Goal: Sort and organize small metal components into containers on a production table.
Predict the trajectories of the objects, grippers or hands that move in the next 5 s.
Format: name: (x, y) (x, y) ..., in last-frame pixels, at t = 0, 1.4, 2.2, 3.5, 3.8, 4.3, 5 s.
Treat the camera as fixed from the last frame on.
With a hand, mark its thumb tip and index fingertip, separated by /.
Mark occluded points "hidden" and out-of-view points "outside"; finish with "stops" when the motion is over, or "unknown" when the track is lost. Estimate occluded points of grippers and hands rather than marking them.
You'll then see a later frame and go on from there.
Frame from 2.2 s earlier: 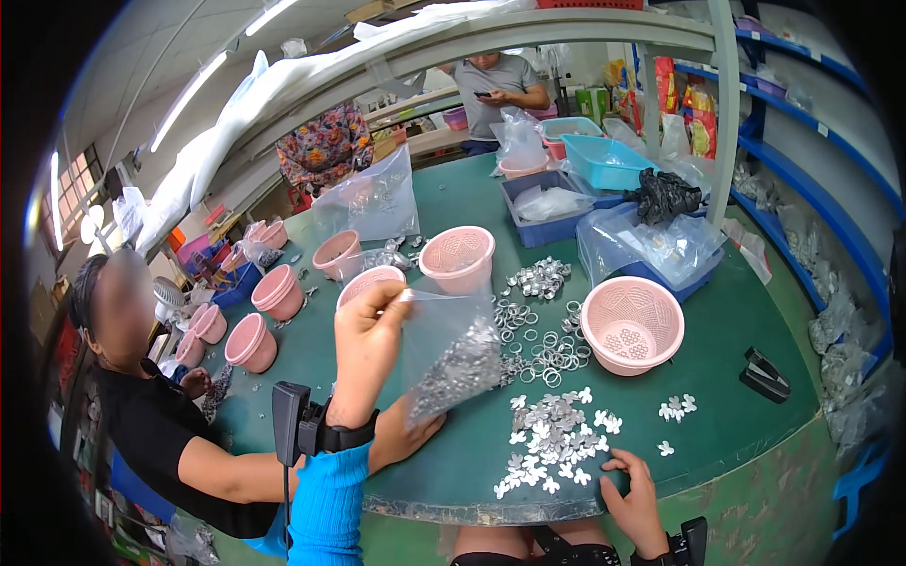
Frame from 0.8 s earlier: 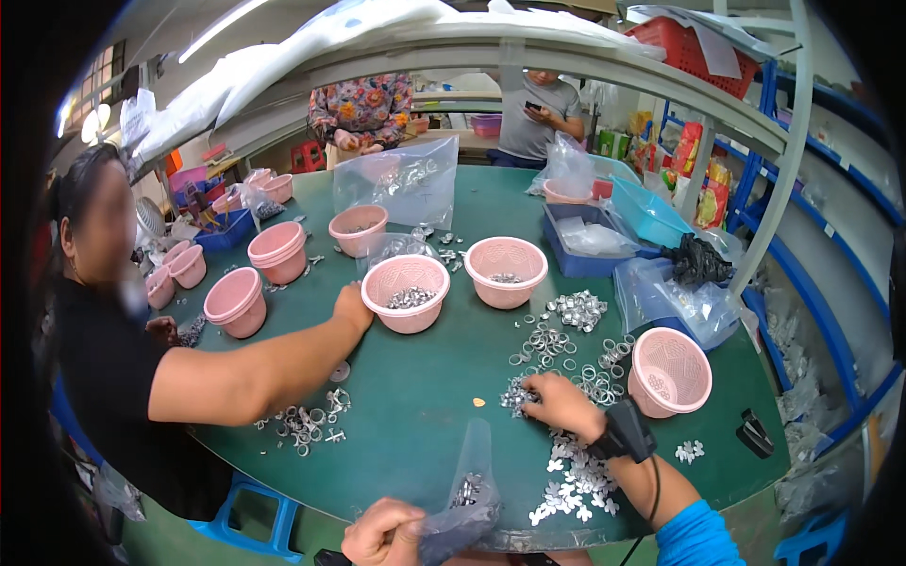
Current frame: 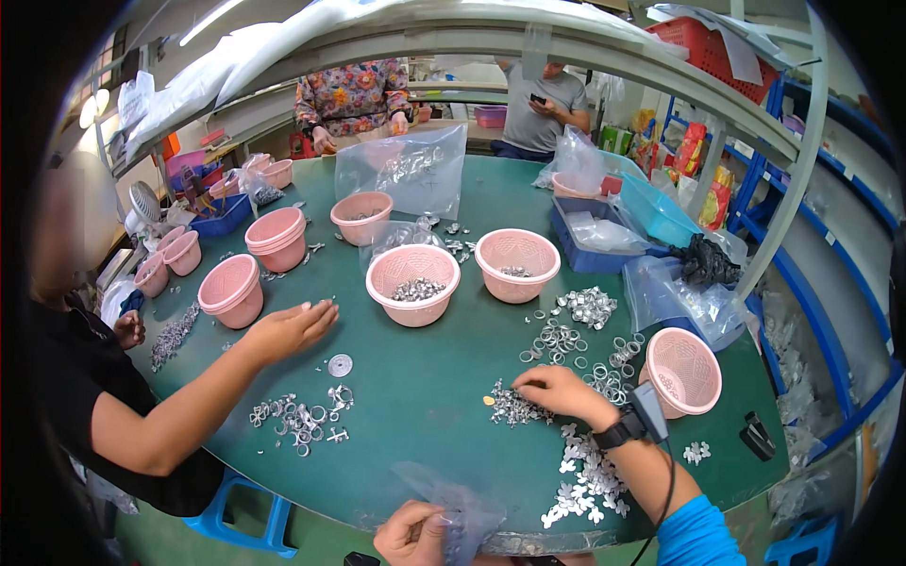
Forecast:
clear plastic bag of metal flower pieces: (456, 521) (480, 470) (482, 468) (486, 467) (489, 471) (489, 486) (514, 508)
handful of small metal bits: (515, 405) (507, 409) (462, 403) (453, 395) (455, 401) (442, 401) (336, 456)
left hand: (442, 515)/(435, 506) (501, 494)/(506, 488) (495, 489)/(498, 484) (493, 485)/(496, 479) (496, 489)/(497, 483) (477, 487)/(479, 483) (500, 488)/(499, 480)
right hand: (525, 393)/(520, 384) (501, 423)/(495, 402) (458, 414)/(455, 400) (446, 412)/(442, 391) (446, 413)/(443, 393) (431, 400)/(441, 393) (330, 467)/(335, 455)

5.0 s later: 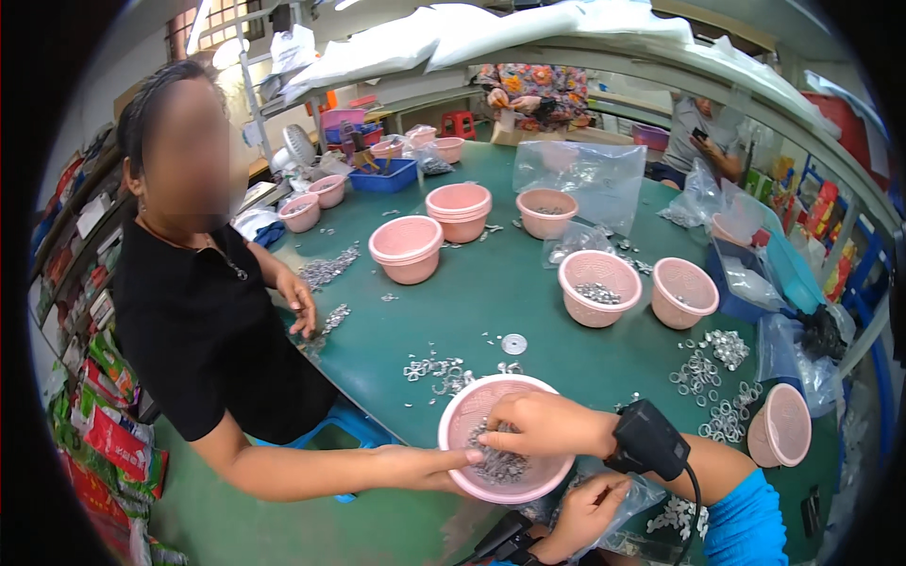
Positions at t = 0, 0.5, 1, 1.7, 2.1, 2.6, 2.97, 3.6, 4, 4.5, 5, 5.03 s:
clear plastic bag of metal flower pieces: (623, 509) (612, 499) (610, 494) (568, 493) (602, 401) (596, 475) stops
handful of small metal bits: (498, 429) (616, 408) (579, 379) hidden hidden hidden hidden hidden hidden hidden hidden hidden
handful of metal flower pieces: hidden hidden hidden hidden hidden hidden hidden outside (648, 550) hidden hidden hidden
left hand: (625, 487)/(624, 481) (612, 487)/(612, 481) (612, 488)/(614, 480) (560, 446)/(558, 445) (603, 393)/(600, 395) (588, 542)/(598, 533) (630, 534)/(633, 521) outside (646, 554)/(646, 544) outside (655, 561)/(663, 560) (655, 560)/(663, 559)
right hand: (491, 438)/(494, 428) (603, 414)/(610, 400) (547, 366)/(554, 380) (729, 492)/(729, 489) (681, 541)/(685, 531) (657, 544)/(663, 532) (660, 554)/(665, 543) (679, 541)/(690, 519) (676, 543)/(685, 530) (756, 518)/(763, 514) (693, 536)/(700, 521) (693, 536)/(699, 521)

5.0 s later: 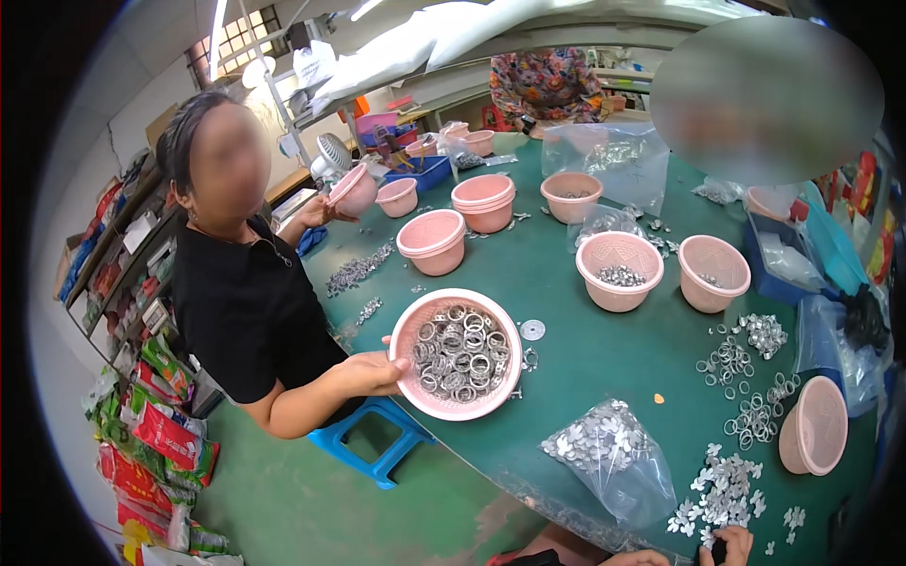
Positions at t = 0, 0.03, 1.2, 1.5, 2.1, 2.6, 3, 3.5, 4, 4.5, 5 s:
pink basket of metal rings: (456, 354) (456, 354) (447, 373) (460, 356) (705, 356) (782, 321) (799, 346) (748, 369) (750, 368) (756, 384) (731, 395)
empty pink basket: (814, 426) (814, 426) (814, 426) (814, 426) (814, 426) (820, 418) (853, 463) stops
handful of metal flower pieces: hidden hidden (441, 470) (443, 440) hidden hidden hidden hidden hidden hidden hidden
small bunch of metal rings: (781, 391) (781, 391) (781, 391) (781, 391) (781, 391) (781, 391) (771, 392) (760, 392) (785, 375) stops
left hand: outside outside (412, 436)/(449, 438) (431, 401)/(444, 417) (653, 393)/(653, 399) (747, 349)/(746, 355) (763, 368)/(761, 376) (695, 401)/(693, 411) (706, 396)/(704, 406) (718, 407)/(715, 418) (696, 419)/(693, 430)
right hand: (709, 548)/(720, 532) (709, 548)/(719, 532) (761, 431)/(777, 412) (738, 450)/(749, 433) (782, 508)/(785, 498) (800, 464)/(814, 444) (824, 499)/(834, 488) (751, 398)/(765, 369) (792, 368)/(788, 384) (786, 367)/(787, 363) (793, 372)/(796, 370)

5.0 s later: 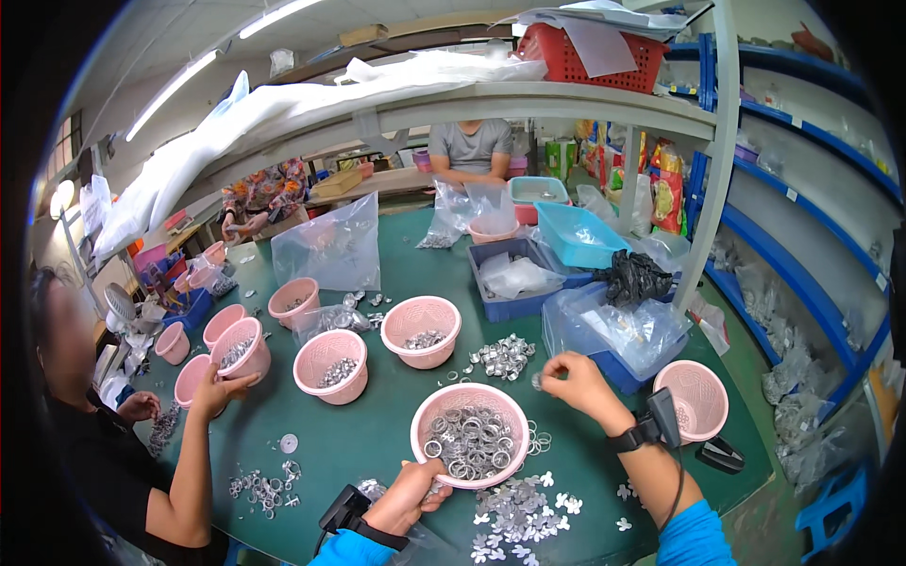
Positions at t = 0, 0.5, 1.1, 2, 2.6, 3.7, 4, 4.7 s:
pink basket of metal rings: (470, 436) (470, 435) (537, 394) (573, 381) stops
handful of metal flower pieces: hidden hidden hidden (423, 528) outside outside outside outside
left hand: (444, 469)/(445, 479) (443, 468)/(445, 479) (515, 423)/(516, 434) (427, 536)/(438, 513) outside outside outside outside
right hand: (541, 383)/(547, 377) (550, 382)/(553, 378) (585, 380)/(586, 361) (585, 557)/(583, 547) outside/(554, 565) outside/(535, 553) outside/(533, 563) outside/(516, 556)

